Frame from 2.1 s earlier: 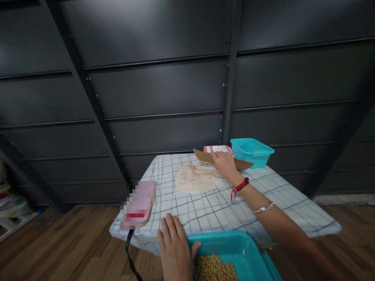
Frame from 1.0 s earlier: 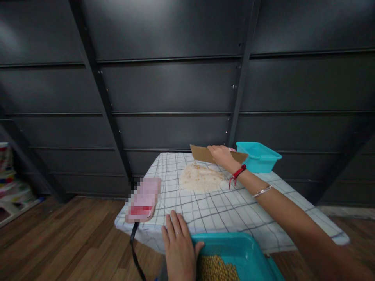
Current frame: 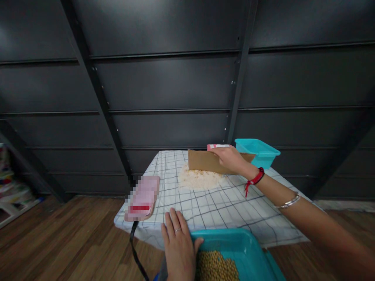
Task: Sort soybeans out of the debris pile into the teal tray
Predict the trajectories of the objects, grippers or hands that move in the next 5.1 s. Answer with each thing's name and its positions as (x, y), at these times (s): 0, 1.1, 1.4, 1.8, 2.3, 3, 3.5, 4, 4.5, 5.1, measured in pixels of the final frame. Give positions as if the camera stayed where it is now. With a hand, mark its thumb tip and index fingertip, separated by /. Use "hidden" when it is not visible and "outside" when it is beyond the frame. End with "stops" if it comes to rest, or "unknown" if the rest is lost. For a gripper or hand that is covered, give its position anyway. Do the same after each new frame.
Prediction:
brown cardboard strip: (218, 162) (226, 183) (224, 183) (220, 191) (221, 187) (224, 190) (224, 192) (227, 197) stops
right hand: (221, 156)/(209, 152) (233, 186)/(215, 183) (229, 185)/(214, 183) (224, 193)/(213, 193) (221, 191)/(211, 190) (228, 195)/(217, 193) (232, 195)/(218, 195) (237, 200)/(223, 199) stops

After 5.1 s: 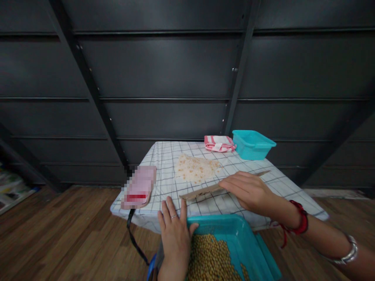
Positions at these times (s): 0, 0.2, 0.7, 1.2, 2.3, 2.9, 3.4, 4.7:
brown cardboard strip: (224, 187) (225, 186) (230, 189) (232, 189) (249, 192) (251, 201) (245, 193) (228, 189)
right hand: (234, 186)/(219, 188) (236, 186)/(221, 187) (243, 189)/(227, 191) (247, 187)/(230, 188) (272, 190)/(251, 192) (269, 202)/(255, 208) (263, 195)/(245, 197) (242, 189)/(227, 191)

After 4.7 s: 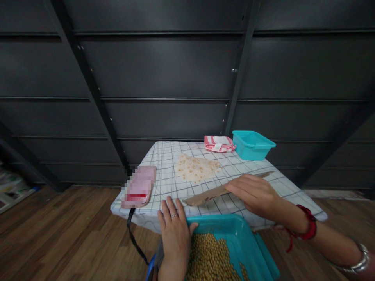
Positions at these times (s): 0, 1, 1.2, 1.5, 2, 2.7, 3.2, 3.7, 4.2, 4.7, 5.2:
brown cardboard strip: (227, 189) (231, 160) (225, 155) (223, 155) (225, 156) (226, 162) (225, 167) (222, 170) (220, 172) (226, 179) (226, 181)
right hand: (241, 189)/(226, 190) (239, 160)/(225, 157) (228, 154)/(218, 150) (224, 153)/(215, 150) (230, 154)/(218, 151) (234, 161)/(218, 160) (233, 168)/(218, 168) (227, 170)/(215, 170) (222, 174)/(213, 174) (231, 182)/(222, 181) (233, 184)/(223, 184)

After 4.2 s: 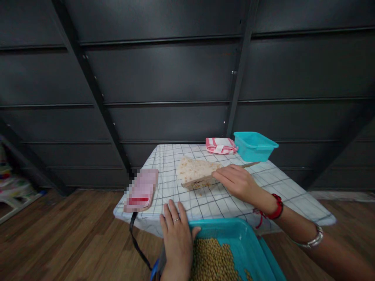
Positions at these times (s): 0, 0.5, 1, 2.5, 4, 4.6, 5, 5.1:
brown cardboard strip: (220, 176) (227, 182) (226, 184) (240, 181) (245, 190) (241, 197) (233, 194) (233, 196)
right hand: (223, 177)/(213, 177) (232, 185)/(222, 184) (234, 188)/(224, 188) (254, 184)/(236, 182) (261, 193)/(242, 192) (256, 201)/(240, 201) (244, 197)/(231, 198) (244, 199)/(232, 200)

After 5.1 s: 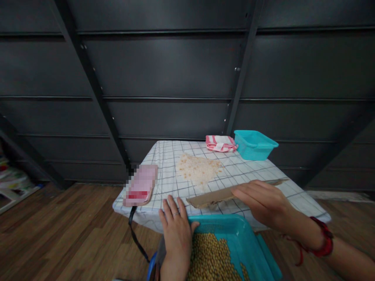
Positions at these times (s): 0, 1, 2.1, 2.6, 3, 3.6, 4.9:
brown cardboard strip: (234, 192) hidden (250, 176) (248, 180) (249, 186) (252, 193) (248, 200)

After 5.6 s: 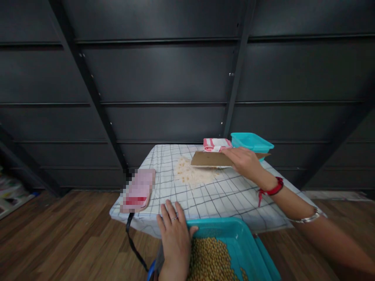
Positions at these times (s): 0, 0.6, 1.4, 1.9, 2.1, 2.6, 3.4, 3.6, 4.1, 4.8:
brown cardboard strip: (227, 159) (204, 155) (194, 158) (201, 150) (196, 154) (204, 157) (219, 165) (219, 161) (221, 165) (225, 169)
right hand: (234, 157)/(220, 153) (204, 153)/(197, 153) (199, 155)/(193, 157) (208, 149)/(200, 149) (201, 153)/(193, 154) (214, 154)/(204, 155) (231, 163)/(216, 161) (231, 162)/(215, 158) (234, 166)/(218, 162) (235, 169)/(220, 166)

